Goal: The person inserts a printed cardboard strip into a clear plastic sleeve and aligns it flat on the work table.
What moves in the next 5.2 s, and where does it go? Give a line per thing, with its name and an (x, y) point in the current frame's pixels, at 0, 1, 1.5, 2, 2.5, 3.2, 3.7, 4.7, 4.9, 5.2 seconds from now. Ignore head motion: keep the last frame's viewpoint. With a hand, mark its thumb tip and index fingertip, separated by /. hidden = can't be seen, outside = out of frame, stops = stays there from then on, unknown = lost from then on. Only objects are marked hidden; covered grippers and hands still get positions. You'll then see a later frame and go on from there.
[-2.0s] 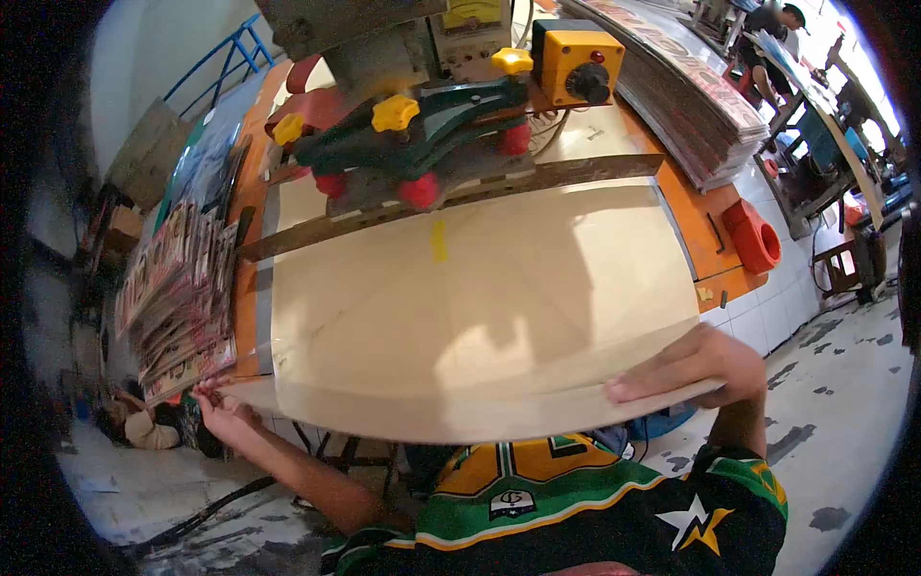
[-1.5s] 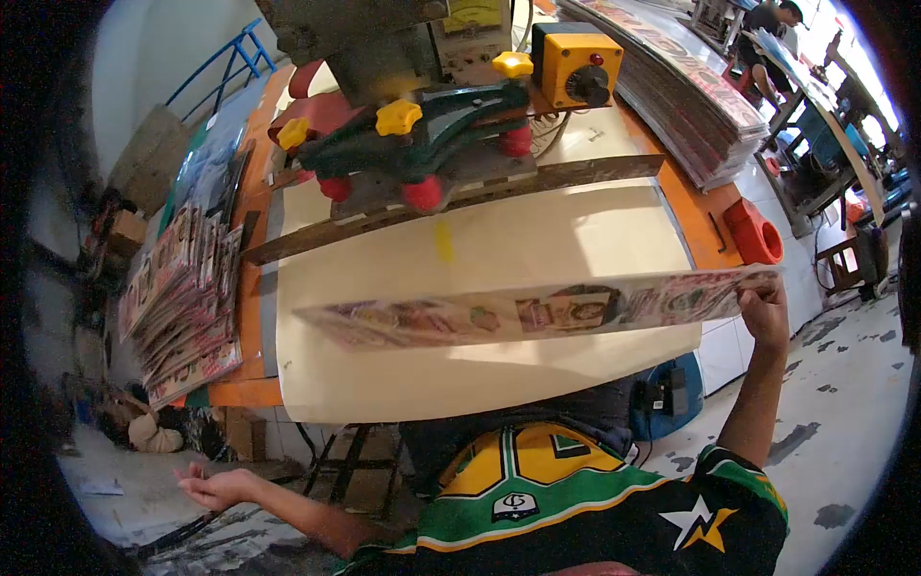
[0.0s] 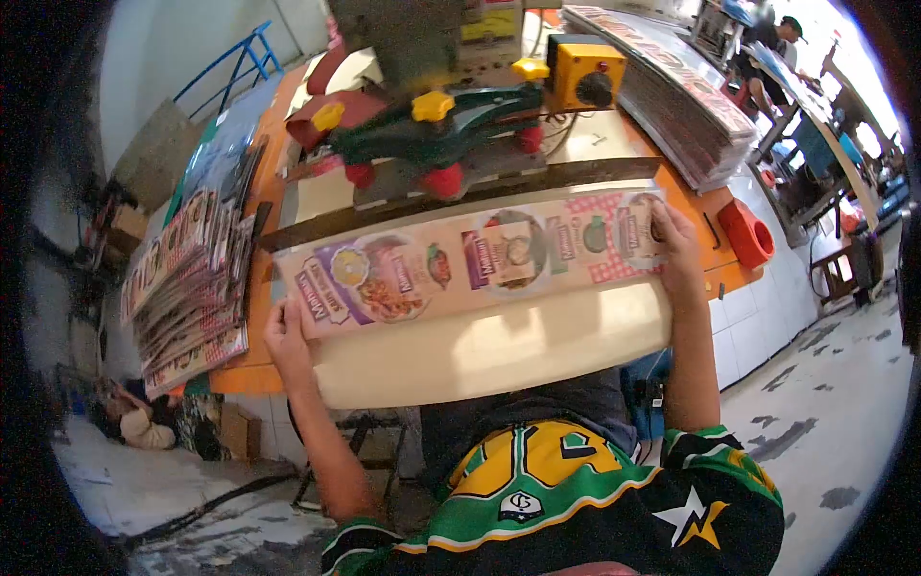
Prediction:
left hand: (292, 299)/(302, 302) (287, 307)/(296, 308) (281, 307)/(288, 303) (277, 307)/(287, 306) (276, 313)/(285, 309) (286, 303)/(296, 306) stops
right hand: (656, 207)/(640, 207) (655, 213)/(640, 207) (655, 217)/(640, 217) (657, 215)/(642, 219) (659, 210)/(644, 212) (652, 213)/(642, 219) (647, 212)/(638, 222) (645, 212)/(636, 223) (646, 212)/(637, 222) (635, 226)/(637, 219)

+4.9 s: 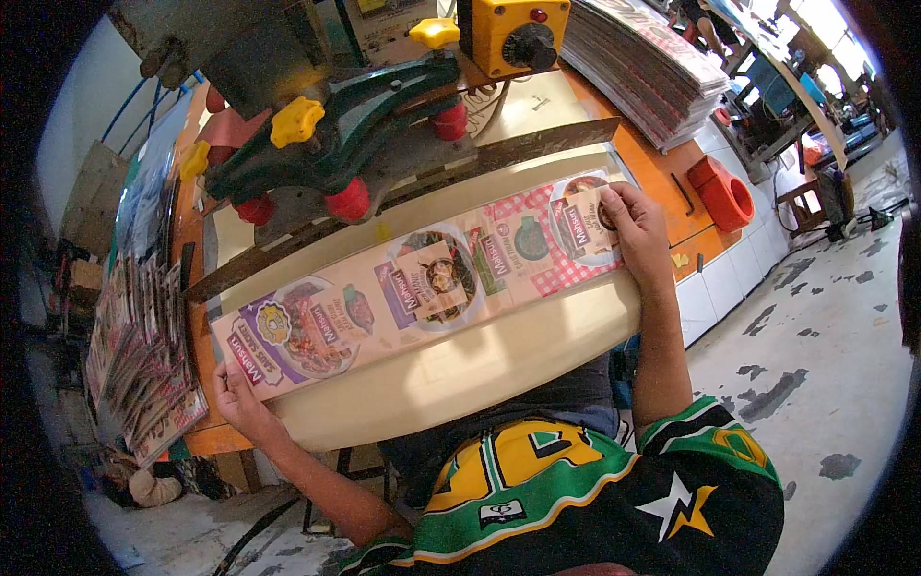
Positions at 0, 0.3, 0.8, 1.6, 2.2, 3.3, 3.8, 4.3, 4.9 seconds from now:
printed cardboard strip in clear sleeve: (422, 284) (421, 284) (423, 284) (431, 292) (434, 295) (439, 334) (435, 318) (422, 311) (263, 438)
left hand: (227, 364)/(237, 361) (226, 367)/(236, 362) (227, 367)/(237, 363) (218, 396)/(221, 371) (224, 403)/(224, 393) (224, 462)/(217, 438) (222, 442)/(217, 406) (240, 453)/(237, 411) (312, 450)/(278, 434)
right hand: (607, 190)/(597, 202) (595, 208)/(595, 196) (598, 203)/(594, 193) (617, 189)/(604, 182) (613, 192)/(601, 187) (610, 195)/(597, 188) (612, 194)/(599, 186) (618, 198)/(605, 192) (501, 316)/(485, 302)

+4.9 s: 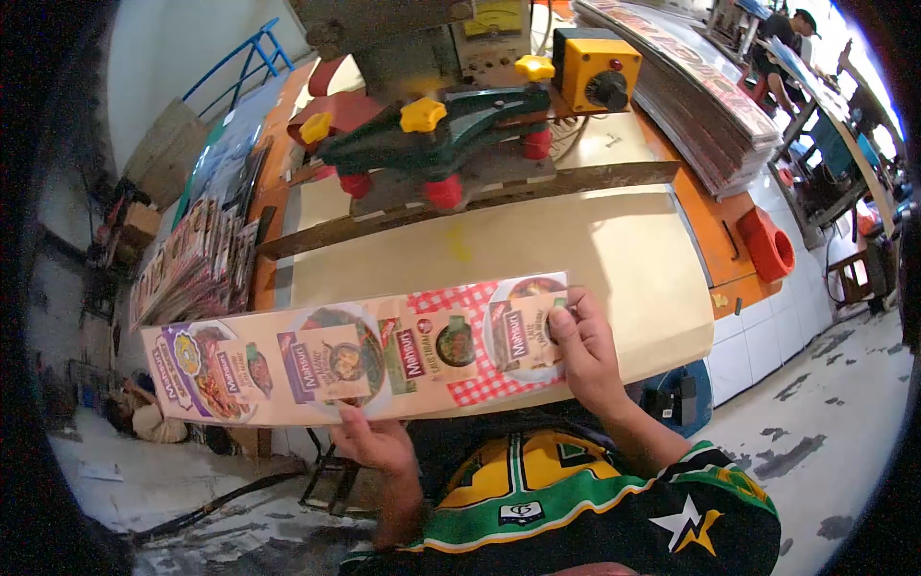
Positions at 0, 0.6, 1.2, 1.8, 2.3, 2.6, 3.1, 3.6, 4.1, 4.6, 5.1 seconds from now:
printed cardboard strip in clear sleeve: (328, 361) (126, 271) (166, 264) (166, 260) stops
left hand: (350, 408)/(320, 388) (108, 301)/(114, 296) (155, 279)/(146, 273) (140, 278)/(137, 276) (328, 503)/(401, 456) outside outside (464, 471)/(659, 502) (406, 575)/(564, 554) (412, 531)/(529, 572) outside
right hand: (556, 312)/(544, 300) (543, 330)/(540, 329) (555, 325)/(546, 329) (555, 330)/(547, 328) (548, 331)/(543, 331) stops

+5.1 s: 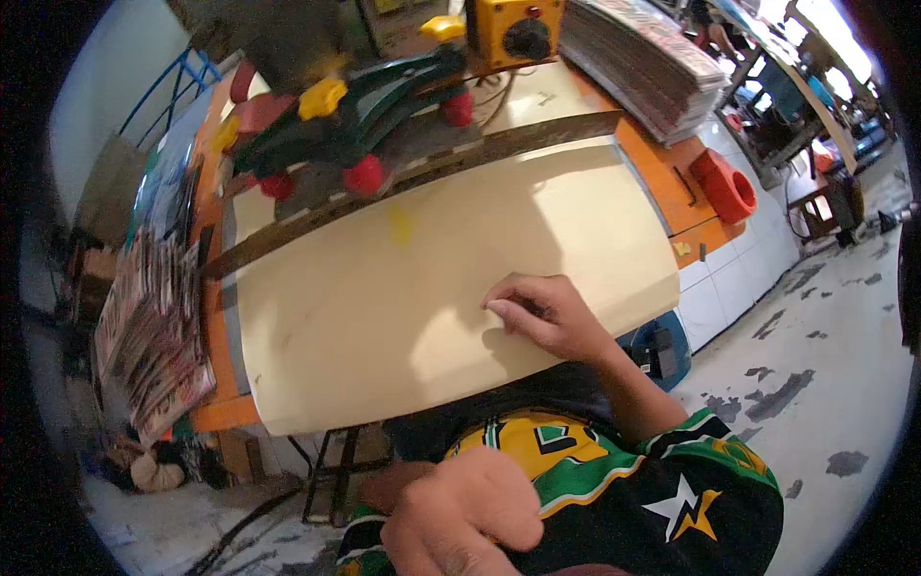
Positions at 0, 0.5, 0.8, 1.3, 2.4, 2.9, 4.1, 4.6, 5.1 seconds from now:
printed cardboard strip in clear sleeve: (655, 32) (655, 32) (655, 32) (655, 32) (655, 32) (655, 32) (655, 32) outside outside
left hand: outside outside/(502, 571) (428, 377)/(430, 351) (374, 342)/(378, 328) (369, 348)/(377, 337) (370, 345)/(377, 336) (372, 351)/(376, 339) stops
right hand: (498, 309)/(494, 308) (577, 330)/(555, 314) (684, 107)/(687, 76) (680, 69)/(687, 55) (701, 65)/(703, 64) (725, 66)/(731, 69) (717, 59)/(721, 71) (728, 32)/(726, 38) (762, 35)/(756, 27)

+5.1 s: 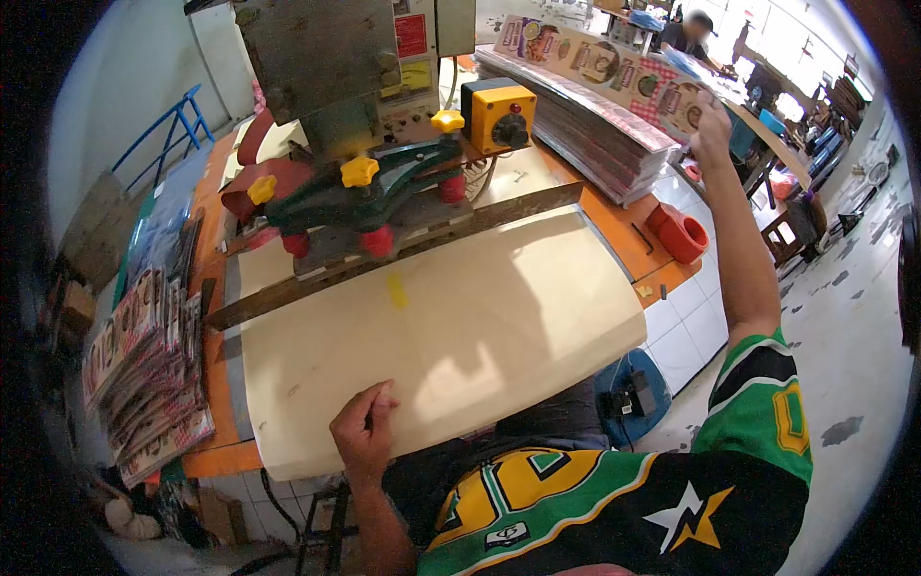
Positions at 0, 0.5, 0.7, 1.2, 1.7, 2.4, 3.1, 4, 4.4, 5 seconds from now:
printed cardboard strip in clear sleeve: (596, 62) (708, 136) (726, 190) (582, 345) (434, 283) (426, 296) (428, 324) (430, 343) (432, 330) (431, 319)
left hand: (382, 394)/(386, 383) (389, 392)/(390, 385) (395, 390)/(399, 385) (356, 422)/(358, 390) (247, 367)/(242, 371) (240, 358)/(237, 351) (224, 356)/(230, 354) (243, 352)/(252, 355) (232, 354)/(242, 355) (252, 383)/(250, 384)
right hand: (700, 91)/(695, 84) (802, 217)/(791, 205) (803, 257)/(790, 244) (741, 224)/(726, 221) (629, 183)/(601, 182) (587, 241)/(577, 228) (598, 234)/(576, 220) (577, 229)/(565, 231) (584, 233)/(568, 232) (590, 263)/(582, 260)

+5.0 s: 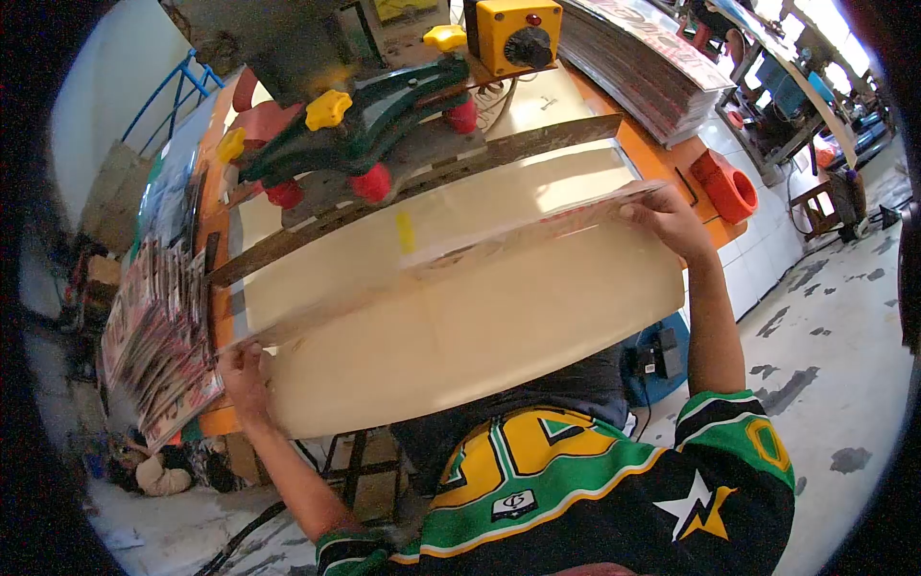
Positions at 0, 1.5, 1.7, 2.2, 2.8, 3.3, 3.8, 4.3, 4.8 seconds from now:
printed cardboard strip in clear sleeve: (443, 262) (433, 232) (431, 234) (420, 239) (423, 237) (419, 236) (421, 235) (428, 231) (433, 232)
left hand: (253, 343)/(253, 342) (263, 287)/(267, 284) (259, 286)/(262, 281) stops
right hand: (626, 211)/(617, 206) (585, 166)/(582, 164) (583, 166)/(581, 164) (583, 168)/(583, 173) (587, 170)/(585, 173) (584, 167)/(582, 170) stops

